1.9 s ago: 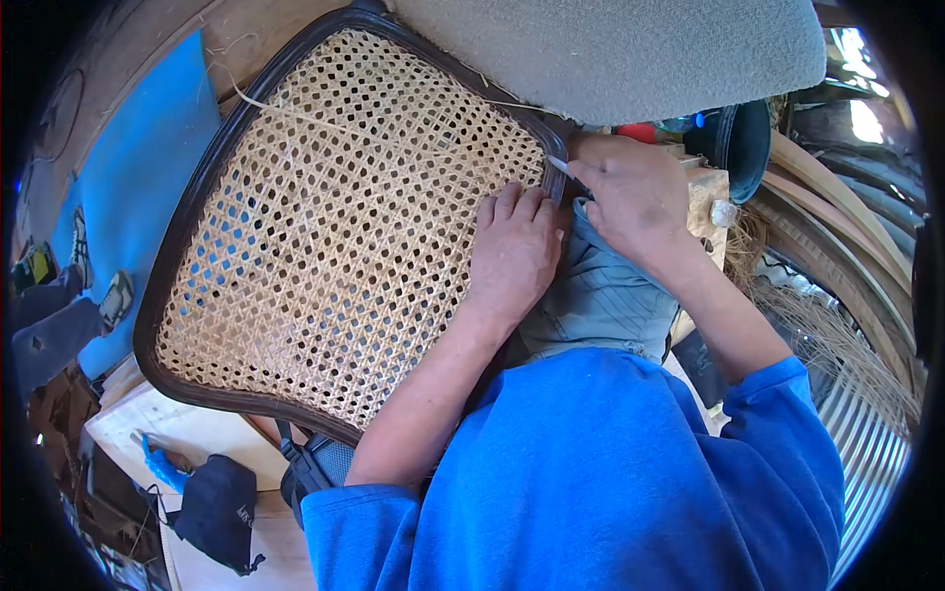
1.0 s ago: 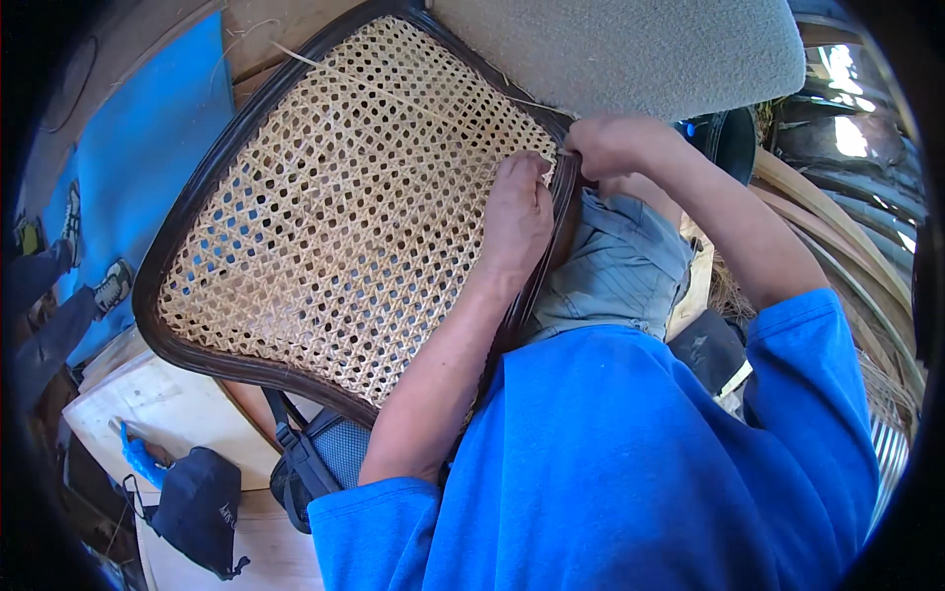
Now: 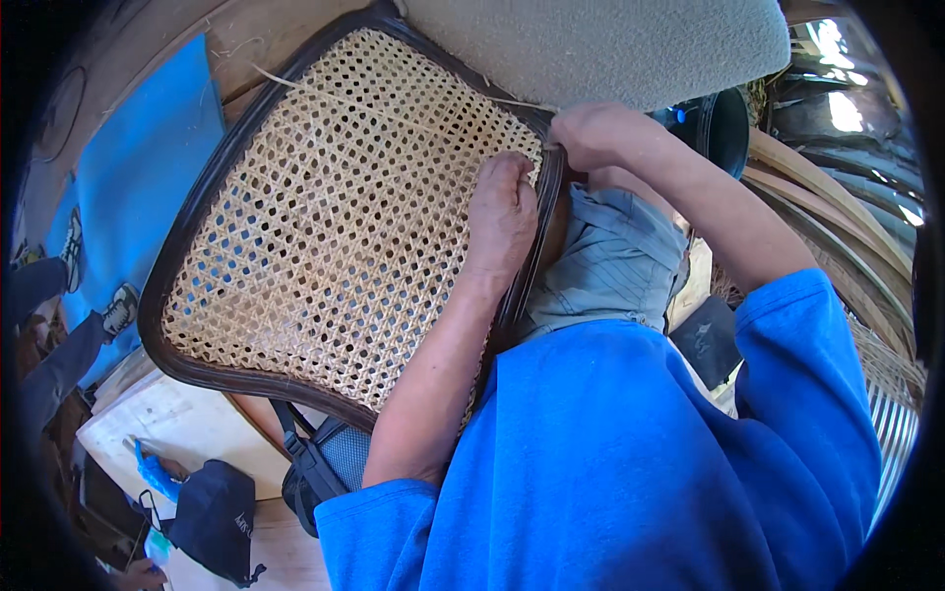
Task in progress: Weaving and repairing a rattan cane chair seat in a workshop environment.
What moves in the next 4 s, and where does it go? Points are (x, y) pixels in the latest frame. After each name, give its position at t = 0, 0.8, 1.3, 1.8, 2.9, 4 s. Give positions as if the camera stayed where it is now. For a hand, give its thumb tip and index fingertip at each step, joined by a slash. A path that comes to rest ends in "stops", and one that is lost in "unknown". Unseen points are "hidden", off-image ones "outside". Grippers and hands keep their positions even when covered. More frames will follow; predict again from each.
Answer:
small metal caning tool with dark handle: (573, 142) (585, 134) (486, 247) (427, 257) (434, 252) (439, 253)
left hand: (521, 181)/(526, 169) (521, 184)/(528, 173) (488, 223)/(489, 220) (440, 236)/(441, 241) (448, 235)/(450, 234) (454, 237)/(457, 234)
right hand: (578, 154)/(571, 147) (595, 155)/(588, 138) (518, 275)/(506, 241) (533, 146)/(523, 147) (529, 129)/(537, 126) (545, 127)/(547, 116)

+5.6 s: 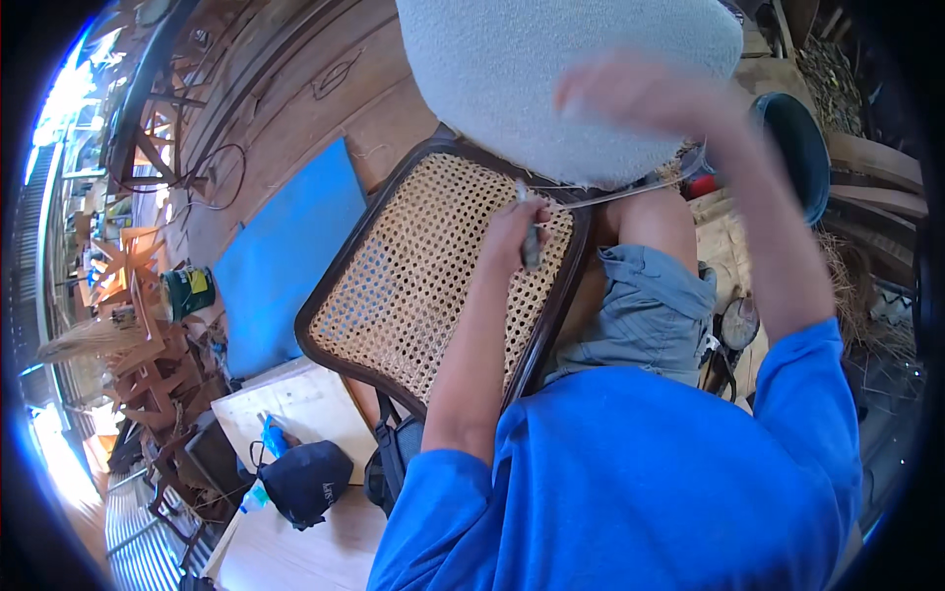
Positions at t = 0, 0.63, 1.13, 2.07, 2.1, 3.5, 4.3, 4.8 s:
small metal caning tool with dark handle: (529, 229) (499, 250) (487, 234) (514, 223) (515, 224) (466, 244) (505, 223) (491, 233)
long thin rattan strand: (635, 191) (644, 184) (654, 186) (680, 153) (679, 153) (667, 168) (660, 162) (659, 162)
left hand: (533, 201)/(543, 211) (511, 260)/(508, 273) (491, 240)/(489, 249) (507, 226)/(495, 228) (508, 225)/(497, 227) (469, 242)/(446, 248) (493, 245)/(483, 253) (496, 230)/(474, 241)
right hand: (571, 112)/(564, 108) (539, 243)/(545, 242) (512, 236)/(512, 231) (548, 201)/(545, 198) (547, 201)/(546, 198) (539, 210)/(540, 206) (528, 204)/(531, 204) (516, 218)/(514, 212)

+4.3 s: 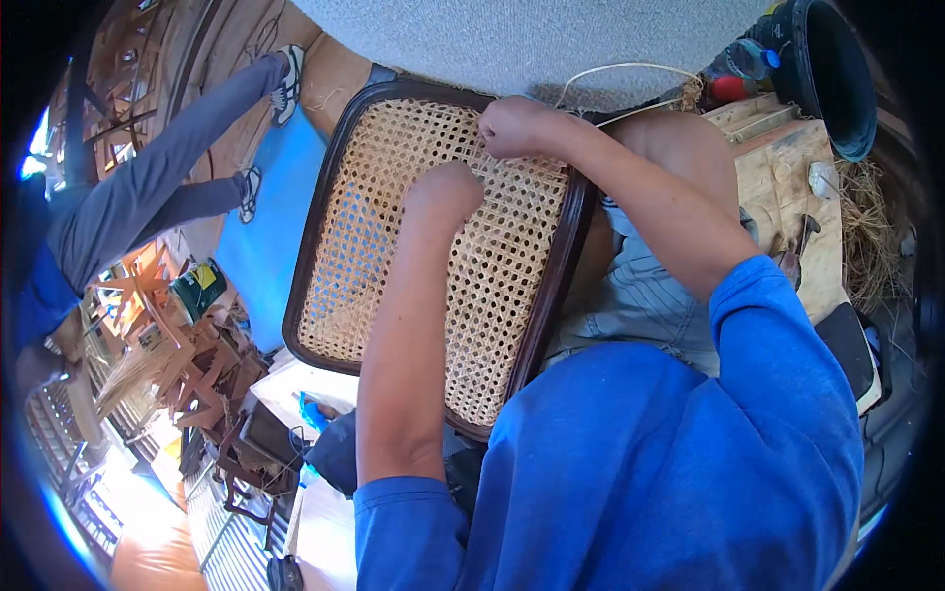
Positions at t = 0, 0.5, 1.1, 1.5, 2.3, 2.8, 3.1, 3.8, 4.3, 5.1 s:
small metal caning tool with dark handle: (475, 173) (459, 192) (439, 196) (456, 188) (398, 227) (446, 196) (444, 197) (445, 197) (406, 215) (307, 292)
long thin rattan strand: (661, 66) (664, 67) (656, 63) (660, 63) (659, 68) (662, 64) (661, 61) (669, 66) (679, 68) (537, 156)
left hand: (465, 204)/(457, 213) (463, 190)/(442, 204) (427, 208)/(416, 214) (456, 195)/(435, 203) (397, 228)/(384, 243) (428, 205)/(420, 214) (443, 199)/(422, 204) (439, 194)/(423, 208) (415, 220)/(402, 220) (298, 280)/(297, 285)
right hand: (496, 147)/(501, 144) (486, 165)/(483, 158) (453, 175)/(458, 168) (478, 165)/(480, 157) (470, 174)/(477, 171) (454, 179)/(452, 168) (467, 164)/(465, 159) (463, 172)/(464, 168) (519, 147)/(520, 144) (531, 161)/(538, 141)

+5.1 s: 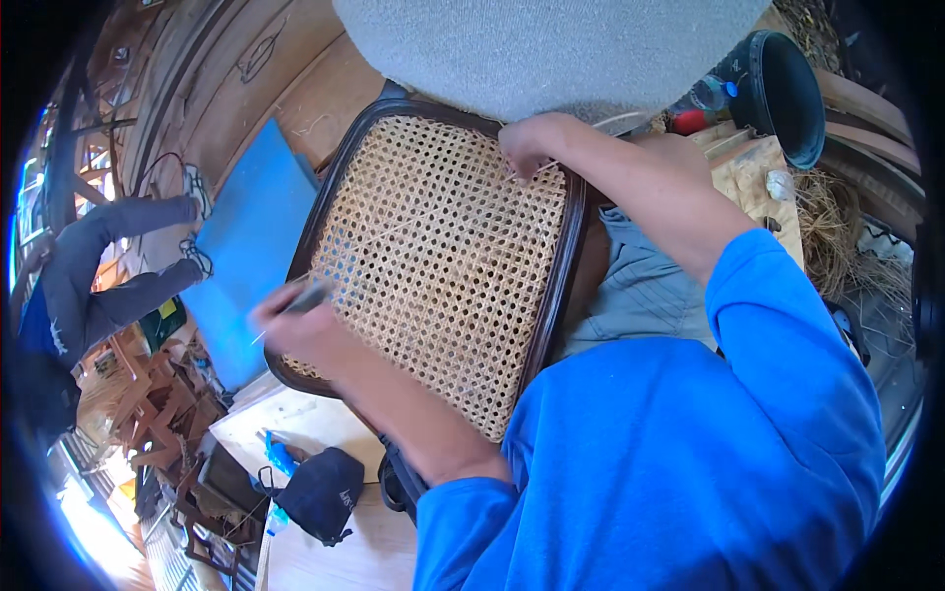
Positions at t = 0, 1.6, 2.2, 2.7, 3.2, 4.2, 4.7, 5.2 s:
small metal caning tool with dark handle: (300, 304) (164, 331) (428, 207) (423, 212) (331, 259) (408, 254) (410, 225) (421, 230)
long thin rattan strand: (554, 163) (300, 267) (298, 244) (298, 244) (264, 277) (607, 98) (646, 155) (659, 131)
left hand: (291, 290)/(290, 296) (207, 308)/(207, 296) (443, 213)/(419, 223) (434, 216)/(418, 228) (347, 265)/(333, 277) (429, 202)/(443, 214) (418, 232)/(410, 238) (417, 235)/(399, 243)
right hand: (523, 186)/(528, 168) (554, 147)/(557, 143) (549, 170)/(560, 150) (549, 169)/(559, 150) (403, 218)/(410, 222) (481, 168)/(481, 166) (441, 204)/(446, 198) (458, 193)/(461, 194)

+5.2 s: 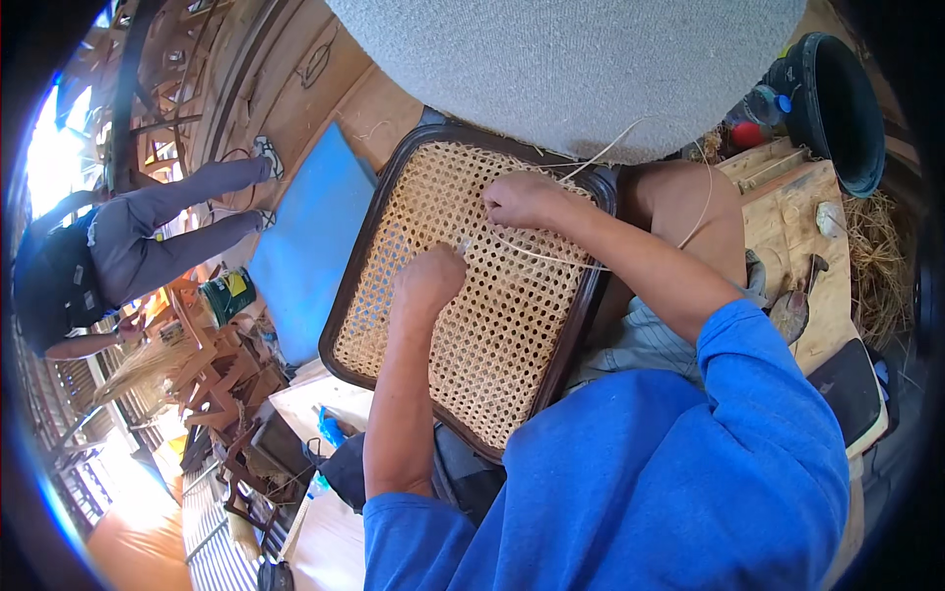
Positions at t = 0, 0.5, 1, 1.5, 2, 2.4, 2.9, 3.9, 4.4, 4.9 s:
small metal caning tool with dark handle: (461, 248) (484, 237) (409, 293) (463, 248) (466, 245) (404, 280) (448, 258) (369, 299) (441, 268) (257, 380)
long thin rattan strand: (703, 155) (701, 152) (634, 166) (645, 180) (638, 200) (645, 200) (648, 200) (648, 198) (665, 158) (393, 283)
left hand: (456, 254)/(441, 259) (478, 243)/(466, 252) (412, 292)/(395, 307) (457, 250)/(446, 258) (460, 247)/(451, 261) (411, 285)/(400, 298) (436, 262)/(426, 271) (373, 305)/(369, 315) (400, 248)/(423, 238) (249, 375)/(246, 376)
right hand: (496, 215)/(500, 215) (502, 213)/(501, 210) (452, 251)/(459, 235) (482, 218)/(488, 212) (474, 230)/(470, 226) (471, 224)/(463, 226) (463, 234)/(462, 234) (477, 234)/(480, 227) (522, 215)/(525, 212) (520, 231)/(522, 215)

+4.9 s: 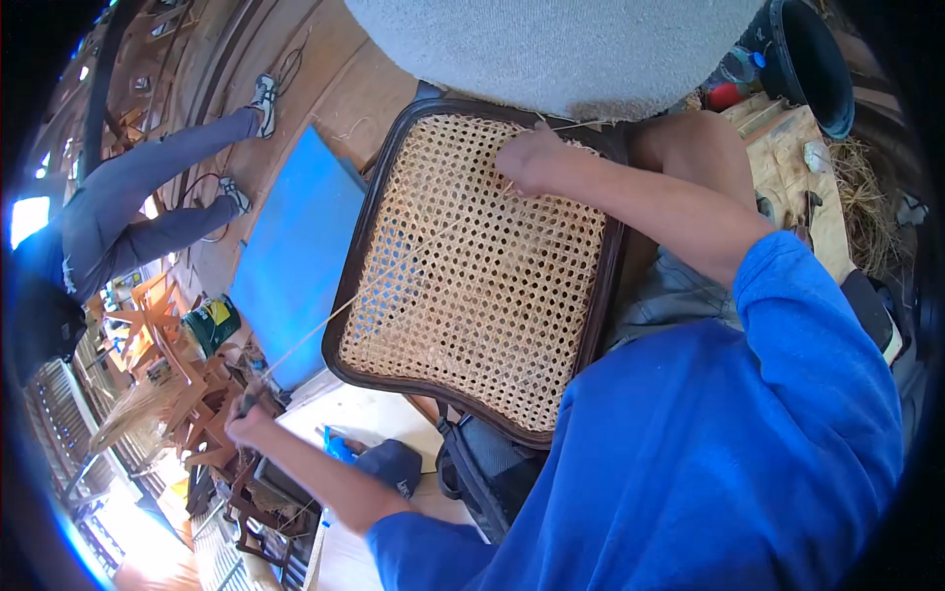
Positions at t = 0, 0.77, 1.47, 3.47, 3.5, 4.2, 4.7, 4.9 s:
small metal caning tool with dark handle: (250, 399) (186, 437) (529, 324) (469, 251) (469, 253) (446, 231) stops
long thin rattan strand: (393, 270) (350, 281) (370, 251) (627, 175) (630, 176) (663, 117) (668, 134) (669, 134)
left hand: (241, 394)/(237, 396) (197, 423)/(180, 419) (503, 292)/(526, 297) (477, 244)/(481, 246) (475, 247)/(479, 250) (443, 238)/(436, 247) (443, 242)/(439, 254) (442, 247)/(440, 257)
right hand: (528, 196)/(527, 181) (548, 134)/(544, 139) (438, 225)/(445, 220) (501, 231)/(499, 228) (496, 234)/(495, 232) (480, 189)/(483, 192) (467, 200)/(466, 201) (465, 198)/(469, 199)

